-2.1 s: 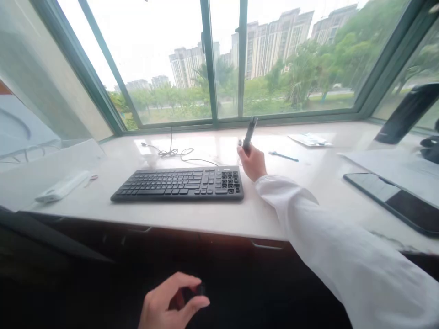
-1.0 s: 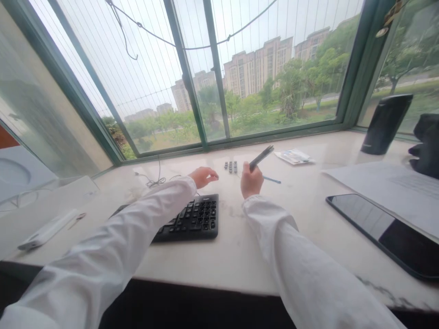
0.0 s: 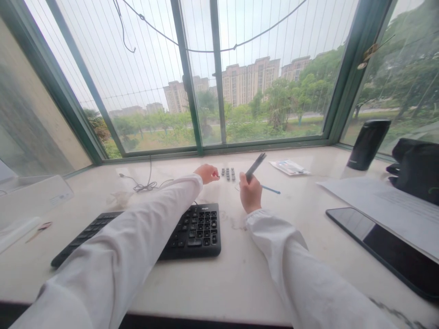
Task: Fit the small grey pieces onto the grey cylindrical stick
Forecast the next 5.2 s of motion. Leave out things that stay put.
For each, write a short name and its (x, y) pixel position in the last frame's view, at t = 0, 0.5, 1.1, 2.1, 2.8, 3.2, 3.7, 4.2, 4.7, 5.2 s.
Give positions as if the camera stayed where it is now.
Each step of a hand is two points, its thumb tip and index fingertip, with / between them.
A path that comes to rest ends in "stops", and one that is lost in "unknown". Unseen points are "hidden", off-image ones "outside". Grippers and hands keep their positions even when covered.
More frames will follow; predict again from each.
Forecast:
grey cylindrical stick (keycap puller): (254, 167) (251, 167) (251, 167) (247, 168) (246, 168) (245, 168) (245, 168) (244, 168) (246, 167) (232, 171)
left hand: (219, 179)/(217, 177) (222, 177)/(220, 173) (223, 176)/(221, 173) (222, 180)/(220, 178) (222, 179)/(221, 176) (221, 176)/(219, 173) (221, 176)/(219, 173) (220, 177)/(218, 173) (218, 176)/(216, 173) (180, 246)/(196, 201)
right hand: (242, 173)/(241, 182) (239, 174)/(239, 182) (239, 172)/(239, 182) (236, 175)/(237, 184) (235, 175)/(237, 185) (235, 175)/(236, 184) (234, 175)/(235, 185) (234, 175)/(236, 185) (235, 175)/(237, 185) (217, 183)/(222, 187)

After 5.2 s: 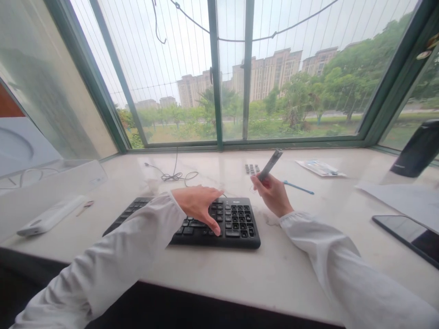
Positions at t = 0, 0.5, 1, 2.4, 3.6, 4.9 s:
grey cylindrical stick (keycap puller): (268, 167) (238, 178) (236, 178) (227, 177) (220, 179) (214, 182)
left hand: (218, 235)/(227, 194) (215, 192)/(214, 196) (222, 196)/(221, 201) stops
right hand: (252, 178)/(255, 182) (225, 192)/(231, 195) (223, 192)/(234, 200) (223, 196)/(229, 200) (225, 197)/(222, 187) (230, 201)/(229, 203)

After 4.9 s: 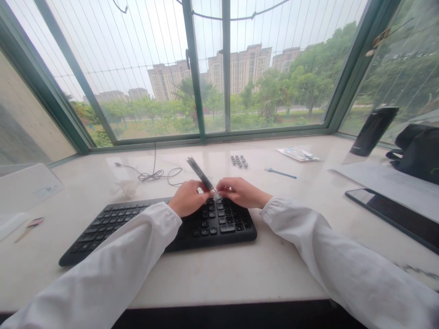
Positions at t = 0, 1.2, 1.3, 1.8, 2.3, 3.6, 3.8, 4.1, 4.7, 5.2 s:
grey cylindrical stick (keycap puller): (201, 175) (208, 170) (208, 170) (212, 177) (216, 182) (214, 183) stops

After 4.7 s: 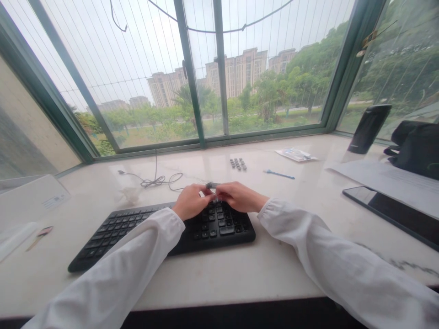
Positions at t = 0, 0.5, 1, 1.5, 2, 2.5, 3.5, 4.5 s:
grey cylindrical stick (keycap puller): (211, 187) (212, 188) (213, 188) (213, 189) (216, 188) (216, 174) (217, 177) (218, 182)
left hand: (214, 196)/(212, 199) (214, 196)/(212, 199) (212, 197)/(214, 199) (213, 198)/(215, 202) (213, 198)/(216, 202) (213, 196)/(216, 202) (213, 199)/(216, 202) (222, 245)/(220, 201)
right hand: (221, 197)/(219, 202) (221, 198)/(219, 203) (221, 198)/(219, 203) (224, 199)/(222, 205) (222, 183)/(219, 200) (214, 186)/(215, 182) (218, 203)/(218, 195) (213, 203)/(214, 201)

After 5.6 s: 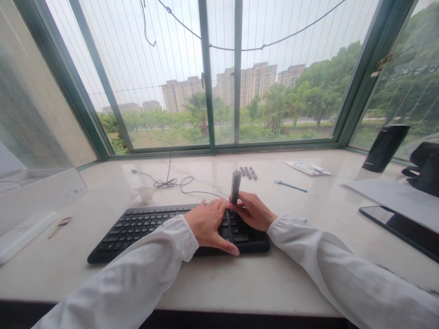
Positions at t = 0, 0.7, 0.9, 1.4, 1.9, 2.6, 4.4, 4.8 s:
grey cylindrical stick (keycap puller): (235, 187) (241, 172) (234, 179) (237, 181) (256, 170) (252, 193) (283, 174) (281, 175)
small dark grey keycap: hidden hidden (230, 207) (231, 206) (231, 205) (227, 200) (225, 186) (242, 172)
left hand: (239, 257)/(233, 203) (238, 256)/(230, 204) (237, 254)/(231, 206) (236, 213)/(227, 205) (230, 208)/(232, 206) (226, 201)/(228, 200) (223, 187)/(223, 182) (244, 174)/(241, 171)
right hand: (229, 206)/(231, 207) (233, 187)/(236, 192) (227, 196)/(230, 200) (227, 199)/(229, 196) (237, 178)/(240, 178) (228, 198)/(234, 194) (271, 166)/(266, 173) (270, 169)/(266, 175)

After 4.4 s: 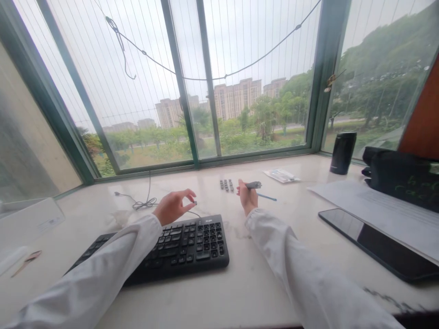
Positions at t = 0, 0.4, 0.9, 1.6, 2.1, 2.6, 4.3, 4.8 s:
grey cylindrical stick (keycap puller): (252, 186) (251, 186) (247, 186) (248, 187) (247, 186) (253, 185) (227, 198) (214, 199)
small dark grey keycap: (195, 203) (218, 186) (218, 187) (207, 181) (209, 182) (215, 183) stops
left hand: (195, 204)/(195, 198) (220, 187)/(218, 184) (221, 188)/(218, 186) (209, 180)/(207, 179) (211, 182)/(209, 181) (215, 181)/(214, 180) (188, 207)/(188, 208) (190, 213)/(190, 212)
right hand: (240, 179)/(237, 186) (241, 181)/(238, 187) (238, 182)/(235, 188) (236, 183)/(235, 188) (236, 183)/(235, 189) (242, 182)/(239, 188) (202, 198)/(204, 207) (195, 201)/(204, 222)

